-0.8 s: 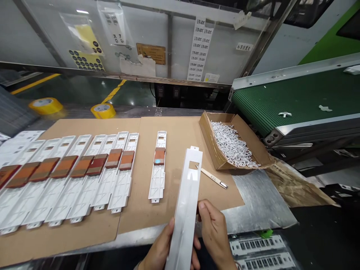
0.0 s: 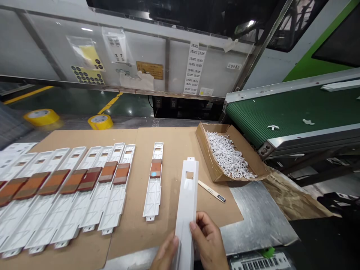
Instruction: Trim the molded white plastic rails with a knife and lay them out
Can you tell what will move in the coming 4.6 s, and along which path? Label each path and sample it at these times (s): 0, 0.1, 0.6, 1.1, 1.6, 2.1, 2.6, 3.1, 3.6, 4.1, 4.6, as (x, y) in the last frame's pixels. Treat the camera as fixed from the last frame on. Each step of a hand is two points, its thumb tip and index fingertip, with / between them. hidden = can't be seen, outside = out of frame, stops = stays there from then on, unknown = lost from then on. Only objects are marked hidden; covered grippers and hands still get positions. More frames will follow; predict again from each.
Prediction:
white plastic rail: (186, 215) (186, 214) (151, 211) (154, 207) (125, 243) (130, 205) (129, 200) (130, 202) (132, 203) stops
cream utility knife: (211, 191) (211, 191) (203, 186) (228, 219) (221, 204) (201, 252) (174, 264) (169, 263) (169, 262) (169, 262) (168, 267)
left hand: (177, 235)/(186, 230) (178, 237)/(186, 230) (152, 210)/(154, 201) (151, 214)/(158, 202) (89, 227)/(121, 232) (135, 194)/(138, 193) (128, 195)/(132, 179) (130, 196)/(134, 180) (132, 197)/(137, 180) (133, 197)/(139, 180) (134, 198)/(140, 181)
right hand: (192, 220)/(190, 226) (191, 219)/(188, 224) (207, 189)/(205, 188) (212, 212)/(212, 201) (207, 203)/(200, 199) (207, 257)/(188, 219) outside/(167, 256) (173, 267)/outside (170, 264)/outside (169, 267)/outside outside

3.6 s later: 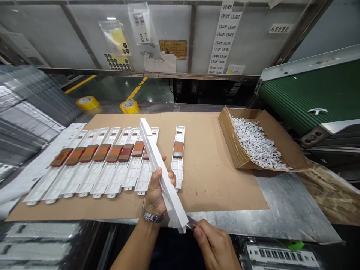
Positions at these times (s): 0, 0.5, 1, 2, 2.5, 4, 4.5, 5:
white plastic rail: (162, 174) (163, 174) (164, 174) (142, 167) (140, 168) (164, 177) (158, 168) (159, 169)
cream utility knife: (194, 226) (195, 226) (193, 229) (212, 212) (210, 210) (253, 215) (209, 213) (194, 222)
left hand: (163, 168)/(165, 157) (164, 168)/(166, 156) (165, 169)/(167, 157) (174, 180)/(143, 160) (173, 178)/(143, 162) (139, 177)/(155, 167) (165, 169)/(166, 162) (166, 171)/(166, 163)
right hand: (196, 228)/(202, 246) (195, 229)/(202, 247) (192, 233)/(199, 250) (210, 221)/(206, 203) (210, 219)/(207, 202) (233, 203)/(222, 190) (211, 219)/(198, 207) (198, 223)/(198, 237)

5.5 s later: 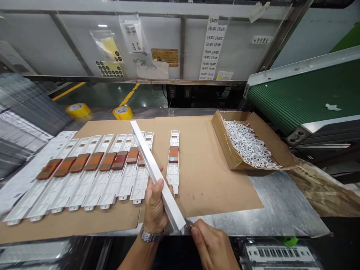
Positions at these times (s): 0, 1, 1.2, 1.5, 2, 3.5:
white plastic rail: (157, 174) (153, 169) (151, 169) (145, 171) (123, 176) (134, 174)
cream utility knife: (191, 226) (193, 238) (203, 223) (205, 214) (197, 214) (202, 208)
left hand: (164, 177)/(161, 168) (164, 174)/(160, 168) (164, 176)/(155, 164) (166, 185)/(147, 170) (171, 183)/(131, 177) (167, 181)/(136, 171)
right hand: (194, 228)/(197, 244) (196, 235)/(194, 250) (207, 229)/(195, 216) (207, 223)/(201, 204) (200, 225)/(197, 205) (205, 219)/(203, 199)

